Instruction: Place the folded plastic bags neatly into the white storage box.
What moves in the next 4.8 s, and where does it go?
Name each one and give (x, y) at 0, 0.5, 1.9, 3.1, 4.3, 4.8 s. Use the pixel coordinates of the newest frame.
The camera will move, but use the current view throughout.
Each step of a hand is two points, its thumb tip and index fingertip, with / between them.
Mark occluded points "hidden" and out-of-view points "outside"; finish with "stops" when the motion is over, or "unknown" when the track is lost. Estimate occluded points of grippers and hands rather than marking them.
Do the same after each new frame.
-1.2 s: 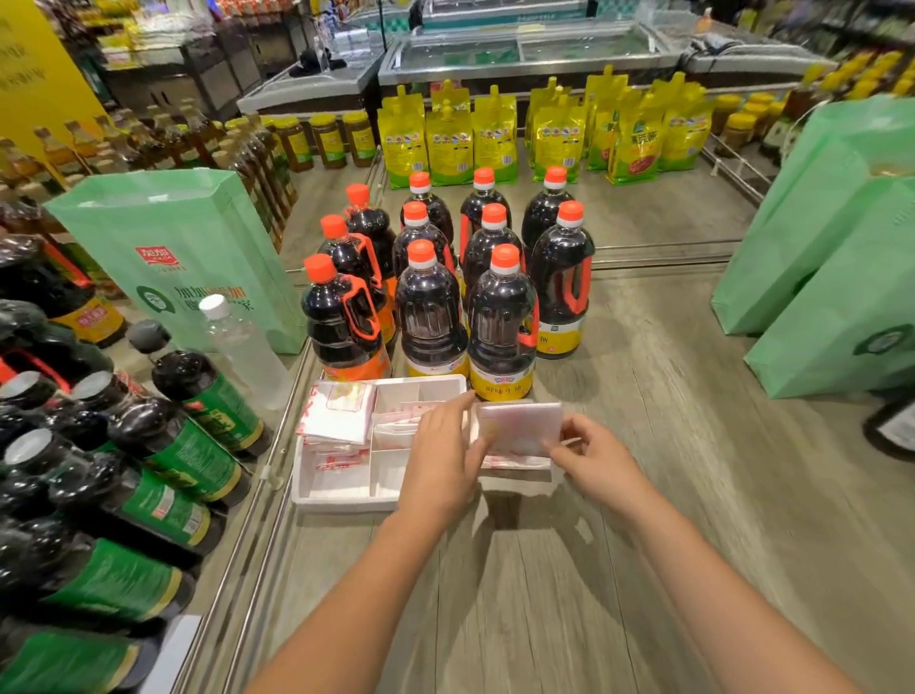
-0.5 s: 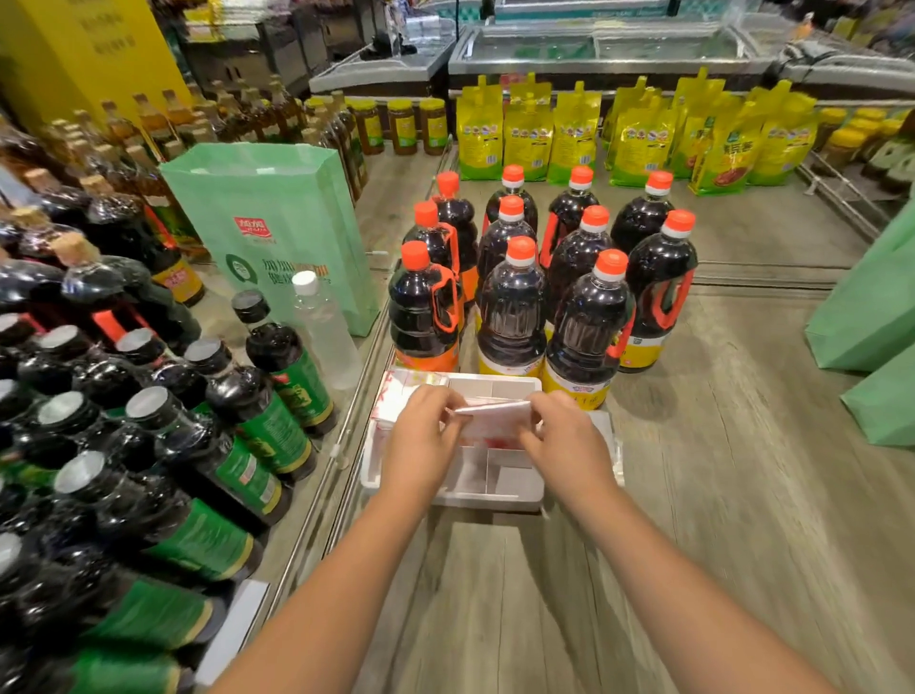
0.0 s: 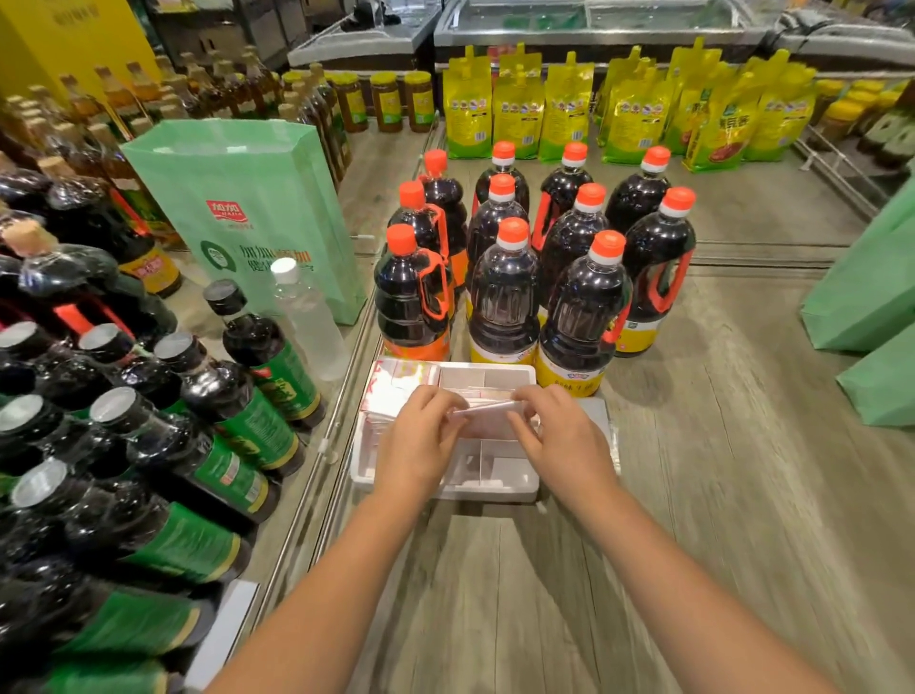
folded translucent plastic bag with red print: (598, 425) (598, 425) (607, 467) (480, 412) stops
folded translucent plastic bag with red print: hidden hidden (581, 511) (581, 511) (608, 448) (646, 469)
left hand: (461, 420)/(465, 408) (522, 432)/(530, 414) (559, 459)/(581, 434) (457, 425)/(457, 414) (557, 469)/(563, 447) (598, 447)/(588, 413)
right hand: (513, 417)/(515, 399) (608, 426)/(620, 416) (595, 478)/(595, 460) (499, 426)/(506, 418) (609, 468)/(617, 465) (642, 484)/(641, 464)

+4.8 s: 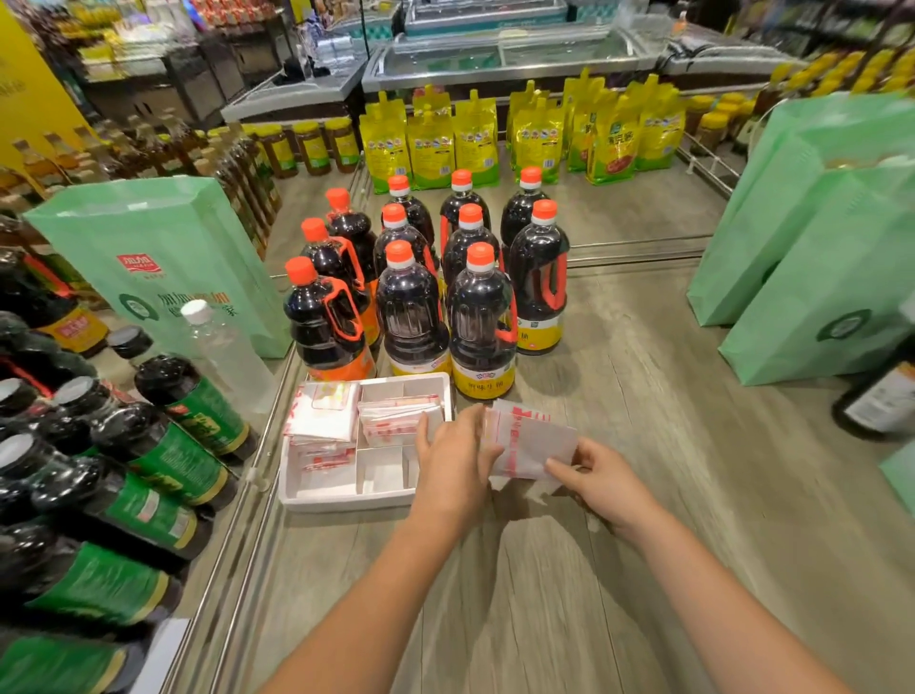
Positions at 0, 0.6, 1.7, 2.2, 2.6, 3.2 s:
folded translucent plastic bag with red print: (529, 444) (434, 445) (371, 421) (372, 423) (381, 423) (390, 425)
left hand: (496, 433)/(486, 404) (401, 438)/(394, 444) (359, 427)/(351, 427) (360, 441)/(362, 432) (372, 435)/(369, 422) (372, 438)/(368, 432)
right hand: (545, 462)/(544, 445) (455, 441)/(467, 416) (430, 426)/(419, 417) (429, 433)/(420, 421) (419, 431)/(422, 420) (432, 432)/(430, 427)

